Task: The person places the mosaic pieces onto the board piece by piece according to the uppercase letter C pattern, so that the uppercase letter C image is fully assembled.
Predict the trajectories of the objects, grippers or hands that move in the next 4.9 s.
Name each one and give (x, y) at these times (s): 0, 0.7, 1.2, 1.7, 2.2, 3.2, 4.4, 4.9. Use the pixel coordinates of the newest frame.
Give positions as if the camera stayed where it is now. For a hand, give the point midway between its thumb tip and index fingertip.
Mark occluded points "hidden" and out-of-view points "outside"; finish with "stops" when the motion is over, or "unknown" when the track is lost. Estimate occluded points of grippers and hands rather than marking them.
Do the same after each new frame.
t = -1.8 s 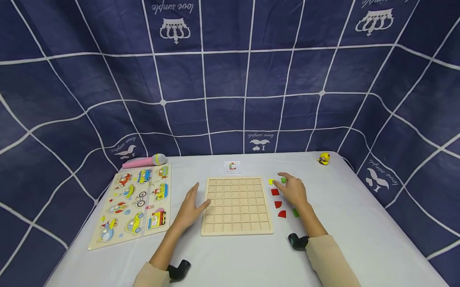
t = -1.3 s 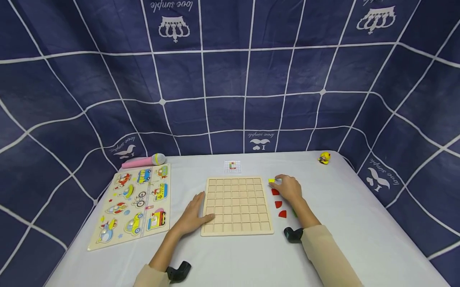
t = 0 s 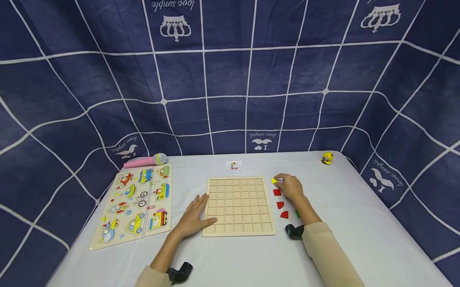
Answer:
yellow quarter-circle tile: (274, 181) (253, 177) (244, 186) stops
red square tile: (277, 192) (277, 192) (277, 192) (277, 192) (277, 192) (277, 193) (239, 184) (236, 188)
right hand: (274, 183) (252, 179) (242, 188) (241, 189) (255, 185) (279, 194) (238, 185) (235, 189)

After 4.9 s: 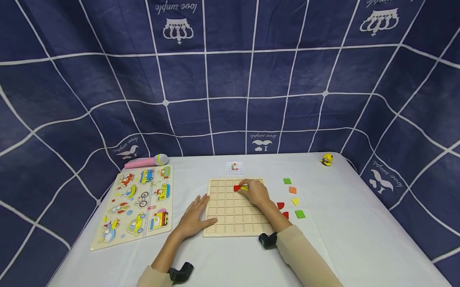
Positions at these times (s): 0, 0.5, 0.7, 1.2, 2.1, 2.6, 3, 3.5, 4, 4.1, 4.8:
yellow quarter-circle tile: (295, 202) (295, 202) (295, 202) (295, 201) (295, 201) (294, 199) (294, 199) (294, 199) (287, 195) (282, 193) (236, 183)
right hand: (236, 189) (237, 189) (238, 187) (259, 186) (299, 203) (293, 201) (292, 202) (296, 201) (288, 198) (283, 196) (234, 184)

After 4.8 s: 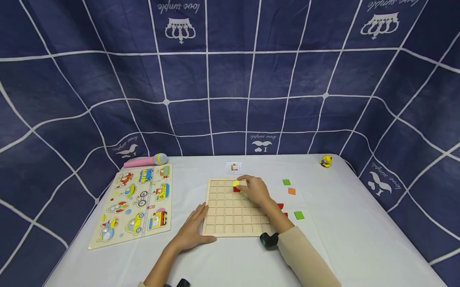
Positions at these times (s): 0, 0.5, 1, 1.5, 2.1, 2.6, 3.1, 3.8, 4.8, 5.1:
green square tile: (286, 182) (286, 182) (286, 182) (286, 182) (286, 182) (286, 182) (287, 181) (259, 178) (229, 195) (229, 195)
right hand: (234, 185) (228, 190) (228, 190) (255, 181) (290, 182) (290, 183) (290, 183) (260, 180) (228, 196) (228, 197)

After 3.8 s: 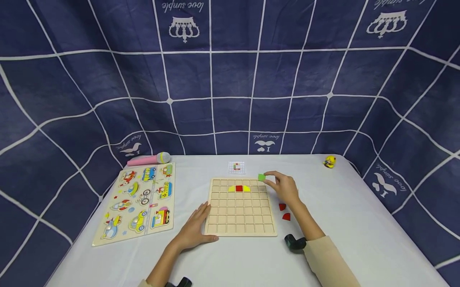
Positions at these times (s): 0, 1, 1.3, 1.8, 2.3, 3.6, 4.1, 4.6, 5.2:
green square tile: (262, 178) (231, 194) stops
green square tile: (302, 216) (302, 216) (302, 216) (302, 216) hidden (299, 212) (273, 206) (245, 198) (232, 200)
right hand: (262, 180) (230, 195) (230, 196) (233, 195) (262, 197) (300, 216) (271, 210) (243, 201) (229, 202)

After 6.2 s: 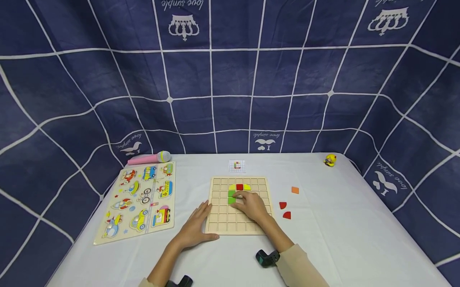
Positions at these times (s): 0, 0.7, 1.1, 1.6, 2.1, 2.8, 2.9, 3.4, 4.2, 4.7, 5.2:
red quarter-circle tile: (287, 215) (287, 215) (287, 215) (287, 215) (287, 214) (287, 214) (288, 214) (285, 214) (242, 206) (232, 207) (232, 208)
right hand: (229, 203) (268, 200) (286, 214) (286, 218) (284, 217) (283, 219) (285, 218) (286, 219) (240, 211) (230, 210) (230, 212)

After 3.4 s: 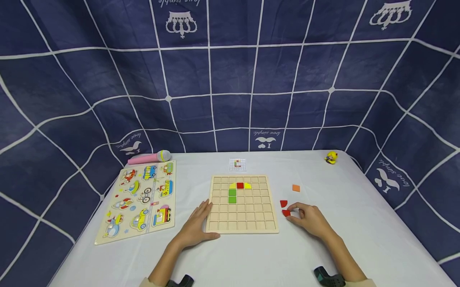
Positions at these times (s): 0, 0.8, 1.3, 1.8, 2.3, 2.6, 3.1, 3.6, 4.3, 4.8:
red quarter-circle tile: (286, 213) (242, 205) (232, 206) stops
orange square tile: (296, 188) (296, 188) (296, 188) (296, 188) (296, 188) (296, 188) (296, 188) (296, 188) (288, 185) (256, 191)
right hand: (286, 218) (240, 210) (230, 209) (230, 211) (233, 210) (233, 210) (262, 189) (294, 186) (288, 187) (256, 194)

